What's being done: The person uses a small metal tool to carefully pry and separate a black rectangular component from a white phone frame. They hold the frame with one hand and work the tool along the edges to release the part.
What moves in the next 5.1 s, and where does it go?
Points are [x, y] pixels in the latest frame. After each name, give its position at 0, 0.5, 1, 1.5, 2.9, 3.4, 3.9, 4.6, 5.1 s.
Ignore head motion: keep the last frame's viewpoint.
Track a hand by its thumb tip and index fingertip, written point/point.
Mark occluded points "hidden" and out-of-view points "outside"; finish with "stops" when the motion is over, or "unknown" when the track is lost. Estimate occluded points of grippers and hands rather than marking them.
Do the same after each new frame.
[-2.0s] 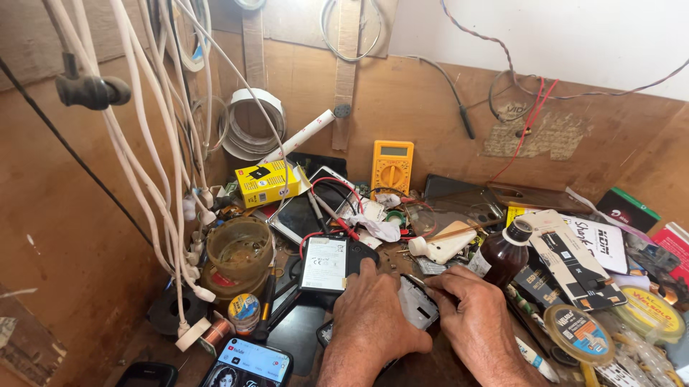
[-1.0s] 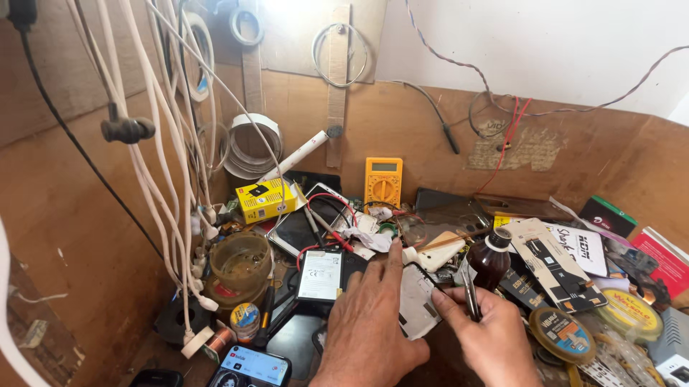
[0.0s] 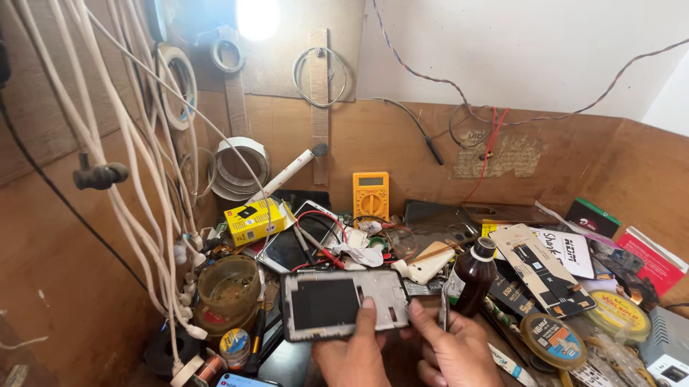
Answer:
white phone frame with black panel: [346, 303] [351, 304] [359, 306] [346, 312] [360, 307] stops
small metal tweezers: [445, 311] [432, 305] [425, 301] [456, 302] [439, 310] [442, 335] [440, 354] stops
left hand: [368, 300]/[348, 290] [374, 306]/[359, 291] [379, 313]/[372, 298] [366, 312]/[352, 297] [381, 325]/[356, 293] [381, 325]/[356, 300] [383, 324]/[355, 297] [382, 324]/[364, 305] [380, 325]/[362, 309]
right hand: [419, 306]/[416, 324] [406, 299]/[416, 302] [419, 307]/[430, 313] [429, 306]/[428, 306] [425, 308]/[433, 305] [448, 346]/[448, 328] [446, 365]/[442, 343] [447, 371]/[440, 346] [443, 363]/[441, 340]

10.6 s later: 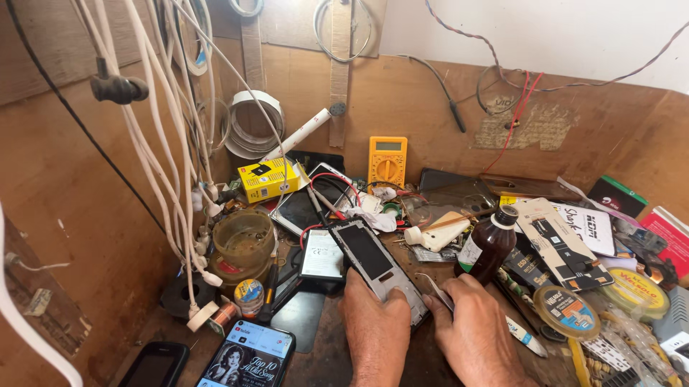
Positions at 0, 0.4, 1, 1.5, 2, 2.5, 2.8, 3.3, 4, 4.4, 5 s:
white phone frame with black panel: [379, 273] [381, 273] [379, 274] [379, 274] [379, 269] [369, 259] [370, 260] stops
small metal tweezers: [439, 293] [445, 279] [457, 308] [448, 316] [444, 294] [439, 304] [437, 306] [436, 302] [437, 301] [436, 300] [445, 306]
left hand: [396, 289]/[378, 268] [396, 292]/[380, 270] [396, 290]/[377, 268] [394, 292]/[379, 274] [388, 284]/[378, 270] [385, 275]/[365, 261] stops
right hand: [428, 300]/[441, 291] [443, 291]/[451, 285] [462, 320]/[462, 297] [457, 332]/[453, 310] [447, 304]/[453, 292] [442, 313]/[443, 294] [445, 324]/[438, 305] [442, 319]/[438, 300] [446, 320]/[442, 301] [443, 319]/[439, 298] [454, 323]/[450, 305]

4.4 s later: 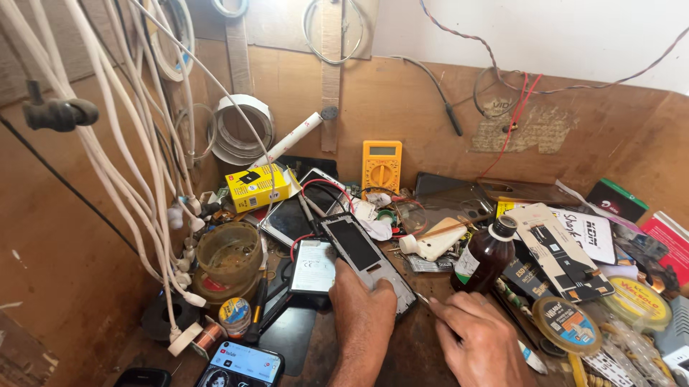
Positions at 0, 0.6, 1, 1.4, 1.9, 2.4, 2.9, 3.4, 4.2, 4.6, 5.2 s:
small metal tweezers: [433, 306] [442, 313] [438, 311] [437, 311] [439, 313] [441, 315] [442, 318] [443, 320] [433, 309] [421, 293] [446, 285]
right hand: [440, 326]/[435, 304] [451, 330]/[447, 312] [450, 333]/[444, 313] [445, 327]/[440, 308] [444, 327]/[438, 308] [446, 329]/[443, 307] [447, 331]/[441, 311] [446, 334]/[443, 313] [431, 320]/[425, 297] [425, 306]/[419, 284] [448, 292]/[451, 284]

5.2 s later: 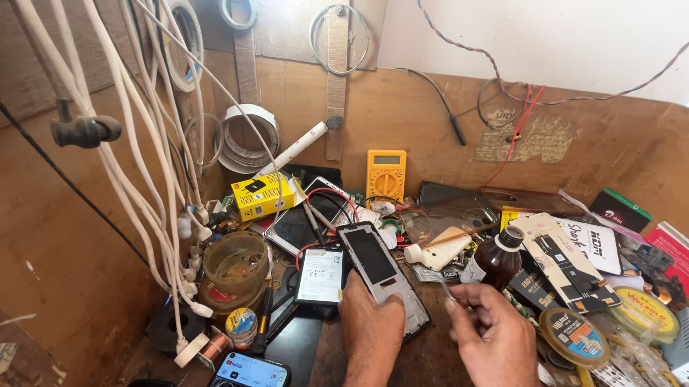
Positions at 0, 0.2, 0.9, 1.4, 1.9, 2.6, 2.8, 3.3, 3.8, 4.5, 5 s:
white phone frame with black panel: [383, 279] [382, 279] [386, 279] [397, 277] [392, 303] [393, 305] [391, 305] [394, 306] [394, 307] [398, 308] [398, 311]
small metal tweezers: [450, 295] [455, 294] [442, 291] [475, 297] [456, 308] [448, 327] [443, 319] [440, 317] [437, 310] [438, 310] [427, 295]
left hand: [394, 296]/[379, 273] [395, 294]/[380, 277] [396, 299]/[381, 276] [410, 286]/[397, 271] [402, 292]/[393, 273] [401, 295]/[393, 274] [401, 294]/[395, 277] [403, 296]/[395, 279] [404, 296]/[396, 278] [406, 300]/[397, 276] [409, 303]/[398, 280]
right hand: [452, 302]/[455, 294] [443, 298]/[452, 296] [438, 301]/[444, 295] [447, 299]/[447, 310] [468, 317]/[463, 304] [452, 335]/[453, 319] [447, 333]/[445, 313] [448, 335]/[445, 316] [440, 326]/[440, 310] [444, 324]/[441, 307] [433, 311]/[431, 293]

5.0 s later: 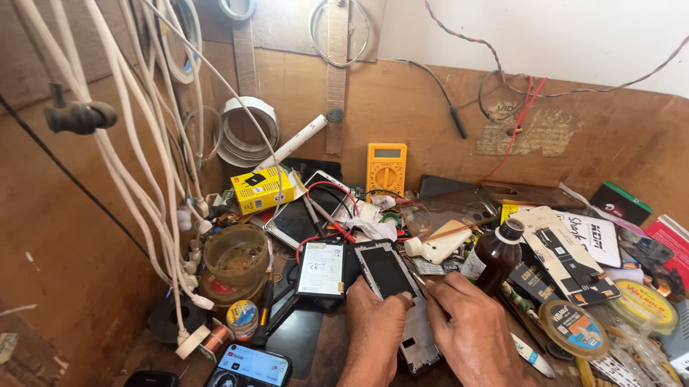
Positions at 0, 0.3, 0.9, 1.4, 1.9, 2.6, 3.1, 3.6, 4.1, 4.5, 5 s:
small metal tweezers: [427, 288] [434, 299] [427, 291] [442, 311] [442, 312] [430, 286] [440, 307] [433, 295] [434, 294] [449, 313] [436, 298]
left hand: [409, 296]/[398, 273] [410, 295]/[400, 276] [410, 298]/[402, 273] [413, 291]/[397, 259] [409, 298]/[400, 274] [411, 301]/[401, 267] [411, 298]/[396, 267] [412, 300]/[402, 275] stops
right hand: [433, 304]/[431, 286] [439, 316]/[434, 294] [432, 305]/[428, 288] [436, 317]/[437, 299] [442, 318]/[443, 300] [434, 290]/[432, 285] [442, 314]/[440, 302] [437, 305]/[436, 293] [437, 306]/[436, 293] [452, 325]/[452, 308] [436, 305]/[436, 292]

